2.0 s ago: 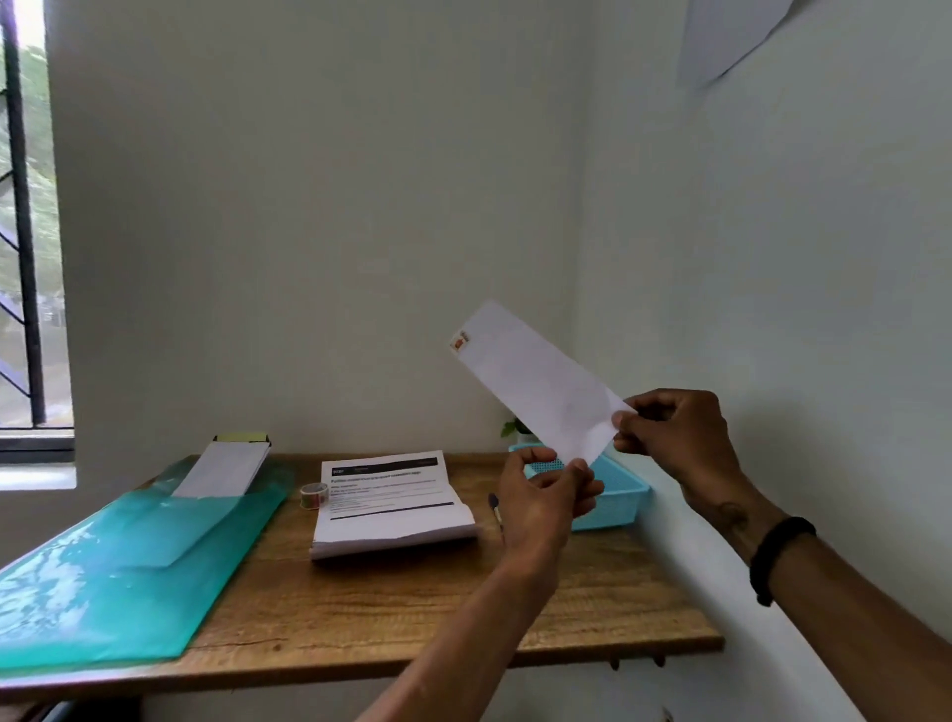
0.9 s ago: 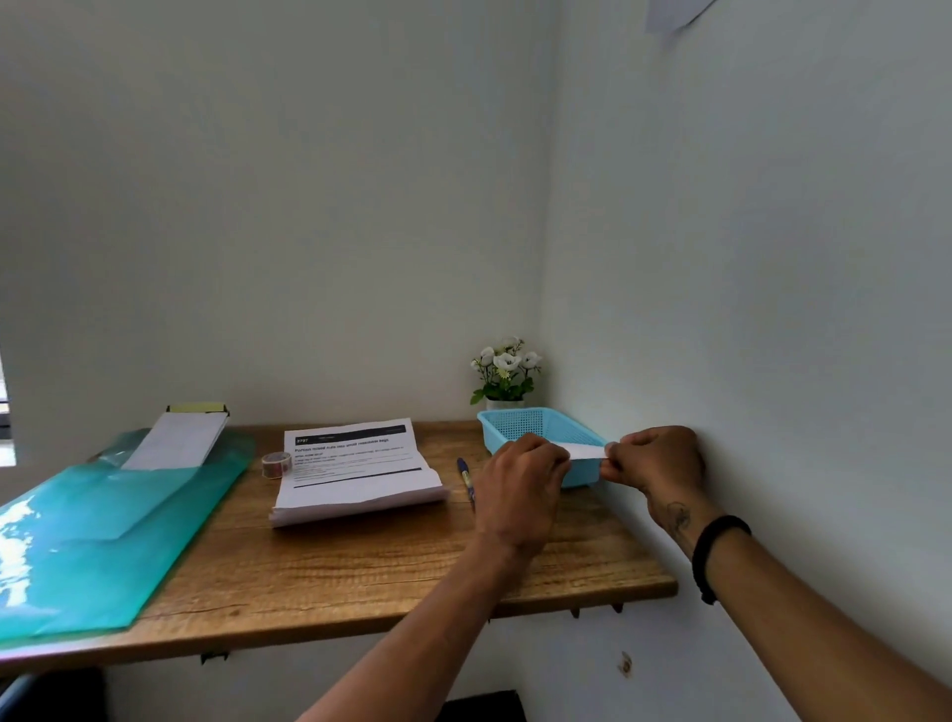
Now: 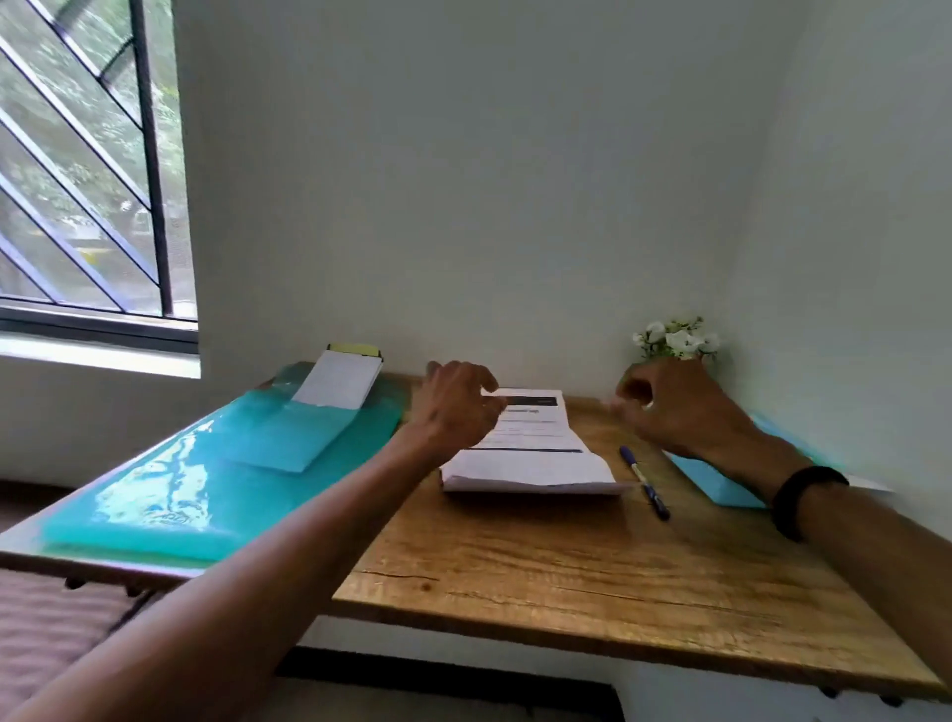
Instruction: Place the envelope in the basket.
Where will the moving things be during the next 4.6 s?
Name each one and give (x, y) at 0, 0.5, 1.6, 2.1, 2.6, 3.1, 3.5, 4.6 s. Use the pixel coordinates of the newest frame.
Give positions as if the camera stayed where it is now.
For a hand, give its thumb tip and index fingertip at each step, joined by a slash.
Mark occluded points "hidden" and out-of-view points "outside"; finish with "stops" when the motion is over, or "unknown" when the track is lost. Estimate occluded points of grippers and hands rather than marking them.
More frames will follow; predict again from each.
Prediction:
printed paper sheet: (527, 442) (499, 448) (529, 459) (532, 463) (530, 450) (533, 443) (539, 442) (545, 437)
left hand: (507, 396)/(498, 391) (437, 417)/(436, 407) (476, 411)/(467, 391) (474, 411)/(465, 398) (472, 379)/(463, 383) (472, 357)/(460, 363) (477, 383)/(486, 374) (487, 371)/(485, 383)
right hand: (605, 403)/(618, 402) (490, 456)/(506, 434) (589, 465)/(600, 438) (585, 448)/(599, 415) (590, 428)/(609, 386) (598, 396)/(603, 380) (604, 393)/(610, 377) (595, 401)/(603, 382)

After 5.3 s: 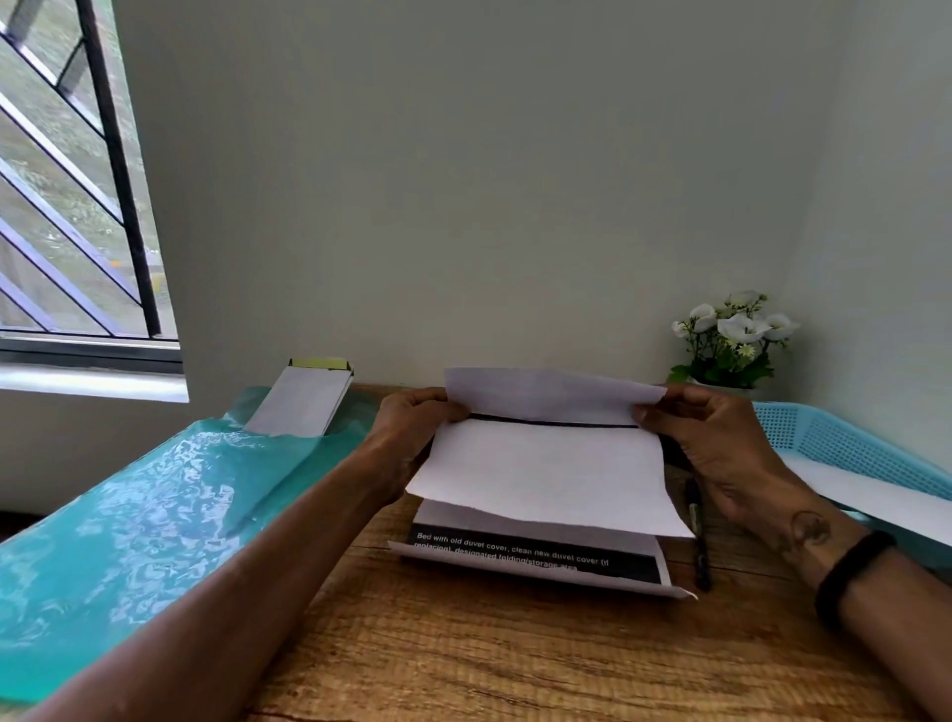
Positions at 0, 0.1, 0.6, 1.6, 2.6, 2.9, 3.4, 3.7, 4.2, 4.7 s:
printed paper sheet: (550, 447) (553, 451) (559, 450) (541, 422) (554, 412) (530, 430) (525, 455) (528, 454) stops
white envelope with yellow flap: (297, 406) (297, 406) (297, 406) (297, 406) (297, 406) (297, 406) (311, 407) (305, 405) (303, 396) (292, 367)
left hand: (460, 418)/(474, 407) (457, 416)/(476, 405) (504, 430)/(480, 377) (479, 404)/(461, 376) (486, 375)/(484, 373) (405, 348)/(403, 348) (287, 395)/(272, 416) (276, 398)/(258, 400) (262, 371)/(259, 370) (261, 320)/(252, 323)
right hand: (635, 414)/(635, 392) (635, 416)/(629, 398) (656, 399)/(635, 379) (642, 397)/(619, 381) (615, 410)/(620, 390) (596, 445)/(591, 426) (580, 465)/(575, 449) stops

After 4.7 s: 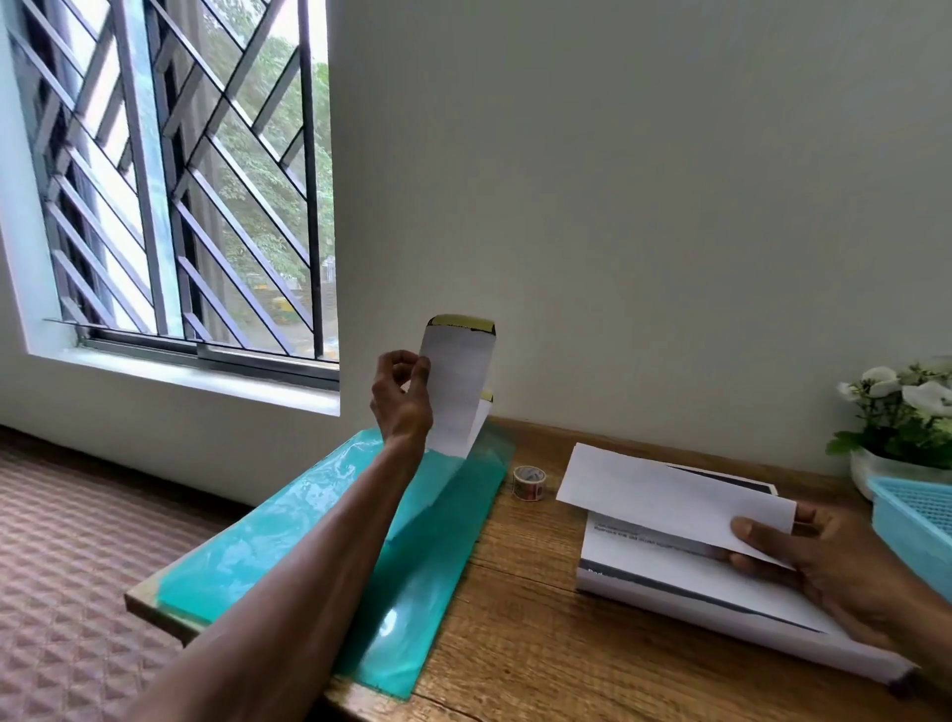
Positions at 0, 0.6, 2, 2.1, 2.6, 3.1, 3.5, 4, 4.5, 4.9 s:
printed paper sheet: (672, 502) (687, 472) (714, 450) (716, 451) (698, 454) (713, 456) (714, 453) (724, 437) (718, 436) (709, 448)
white envelope with yellow flap: (451, 399) (532, 294) (492, 444) (492, 441) (471, 444) (476, 451) (483, 450) stops
left hand: (427, 355)/(418, 358) (504, 236)/(512, 217) (563, 368)/(562, 364) (561, 370)/(561, 365) (538, 367)/(537, 359) (553, 385)/(570, 374) (548, 388)/(580, 376) (555, 390)/(584, 388) (557, 390)/(582, 387) (548, 386)/(574, 375)
right hand: (742, 530)/(725, 510) (744, 510)/(740, 490) (781, 488)/(787, 469) (780, 488)/(786, 468) (773, 488)/(774, 469) (782, 478)/(793, 461) (785, 484)/(771, 458) (807, 470)/(807, 447) (793, 477)/(789, 452) (778, 488)/(770, 464)

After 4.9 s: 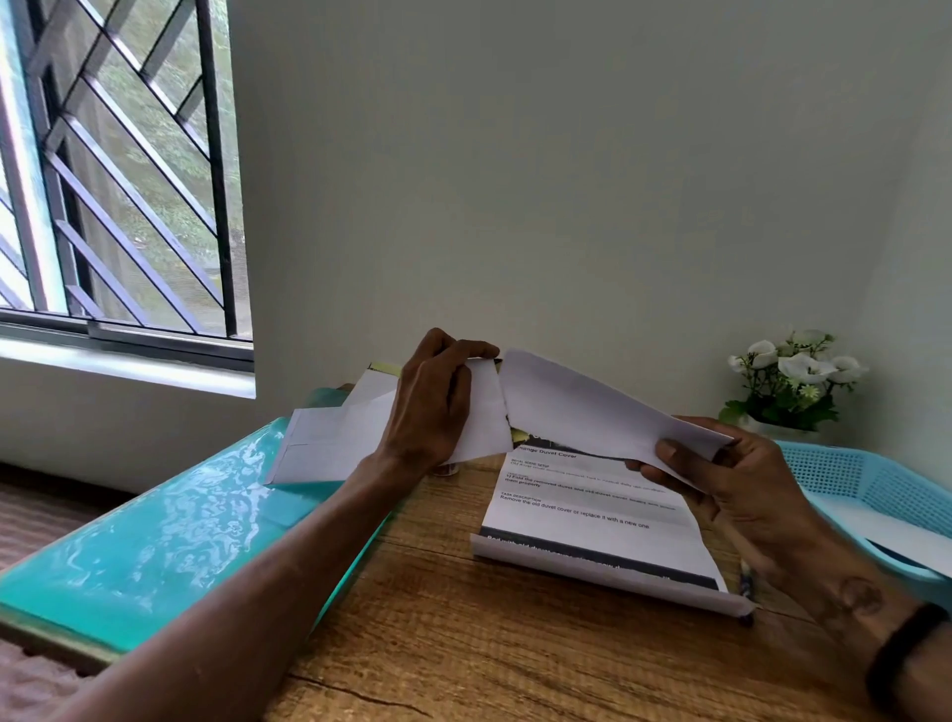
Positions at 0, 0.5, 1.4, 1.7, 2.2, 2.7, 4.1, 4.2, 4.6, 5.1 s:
printed paper sheet: (607, 415) (611, 434) (619, 425) (633, 399) (589, 427) (584, 453) (557, 473) (556, 460) (520, 459) (560, 357)
white envelope with yellow flap: (384, 430) (386, 430) (382, 429) (380, 430) (380, 446) (374, 450) (324, 464) (323, 465) (326, 465) (358, 395)
left hand: (456, 359)/(484, 348) (457, 360)/(480, 359) (497, 379)/(495, 375) (494, 376)/(486, 385) (478, 371)/(490, 387) (470, 369)/(483, 390) (424, 533)/(443, 419) (426, 531)/(443, 418) (440, 520)/(447, 414) (514, 425)/(497, 317)
right hand: (664, 450)/(658, 428) (671, 465)/(657, 442) (684, 441)/(681, 420) (696, 436)/(695, 411) (654, 462)/(654, 438) (636, 485)/(627, 453) (606, 479)/(595, 457) (605, 469)/(594, 447) (548, 468)/(540, 449) (590, 367)/(616, 345)

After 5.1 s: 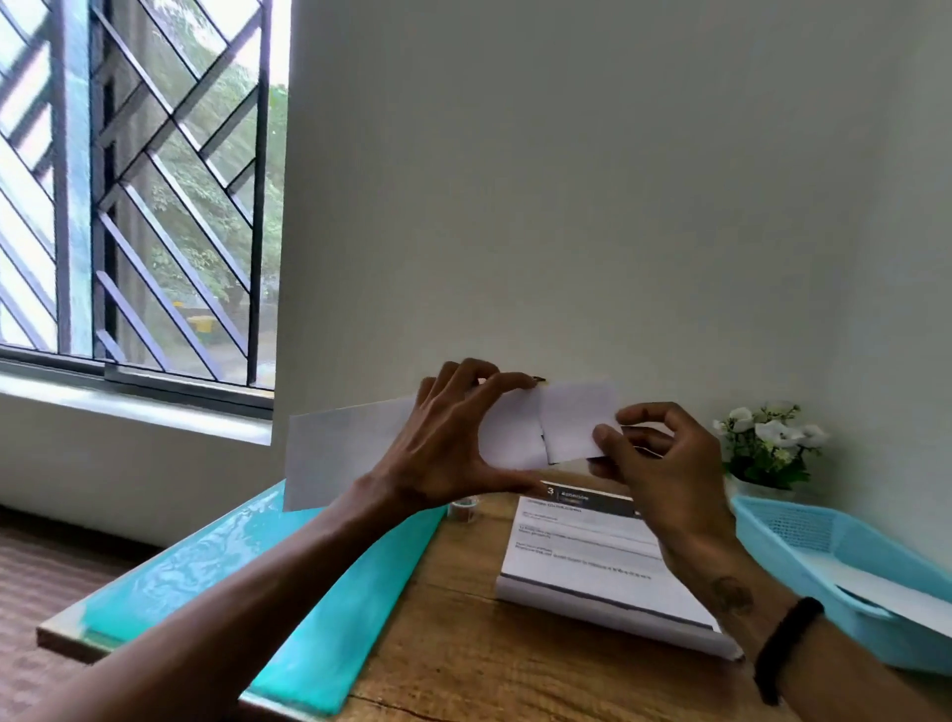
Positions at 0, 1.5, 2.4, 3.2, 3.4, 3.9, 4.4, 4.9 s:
printed paper sheet: (577, 420) (660, 295) hidden hidden hidden hidden hidden hidden
white envelope with yellow flap: (409, 447) (566, 466) (586, 496) (666, 650) (678, 642) (632, 608) (640, 649) (630, 647)
left hand: (542, 477)/(526, 385) (591, 272)/(601, 288) (585, 303)/(601, 320) (600, 466)/(598, 475) (633, 470)/(599, 513) (568, 465)/(569, 474) (524, 483)/(507, 462) (503, 507)/(482, 468)
right hand: (603, 429)/(624, 411) (641, 350)/(665, 287) (616, 379)/(620, 354) (637, 483)/(636, 488) (629, 443)/(619, 475) (602, 462)/(608, 439) (604, 535)/(612, 526) (589, 531)/(591, 512)

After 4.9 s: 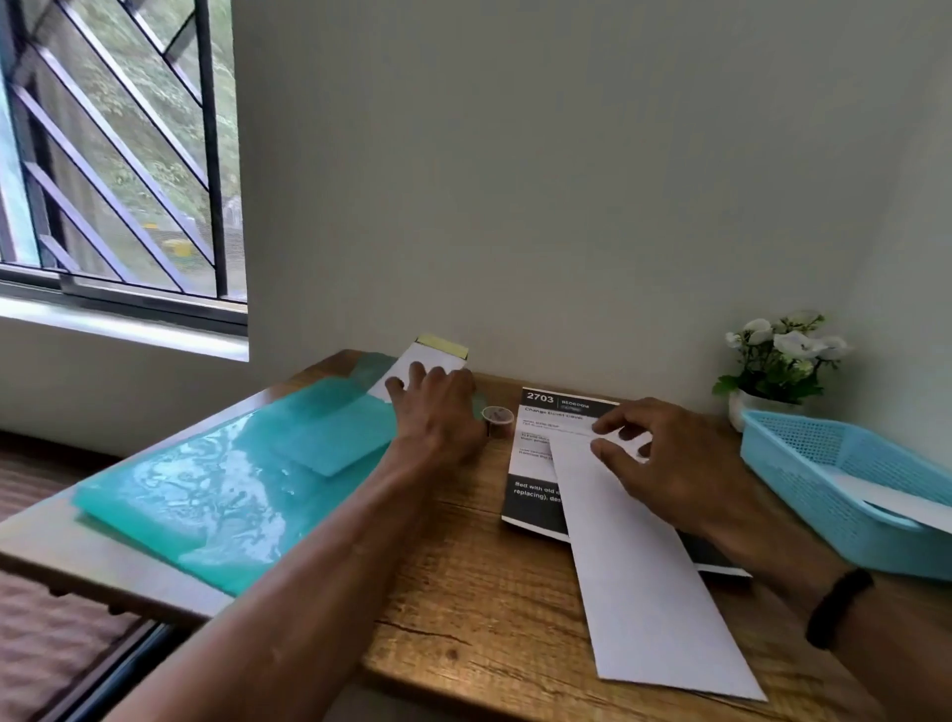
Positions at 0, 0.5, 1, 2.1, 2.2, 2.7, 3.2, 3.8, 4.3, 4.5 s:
small roll of stamp tape: (497, 420) (561, 401) (723, 383) (767, 412) (759, 413) (733, 431) (734, 444) (718, 442) (704, 452) (710, 445)
left hand: (498, 422)/(475, 382) (528, 423)/(517, 389) (608, 439)/(612, 391) (608, 429)/(604, 431) (610, 431)/(603, 434) (600, 433)/(599, 439) (642, 474)/(617, 441) (599, 444)/(604, 442) (592, 448)/(592, 449) (590, 442)/(590, 446)
right hand: (592, 445)/(595, 425) (582, 462)/(580, 447) (622, 419)/(620, 404) (631, 421)/(637, 422) (636, 420)/(644, 425) (632, 431)/(641, 432) (635, 445)/(639, 454) (608, 447)/(607, 433) (605, 463)/(607, 452) (609, 458)/(611, 449)

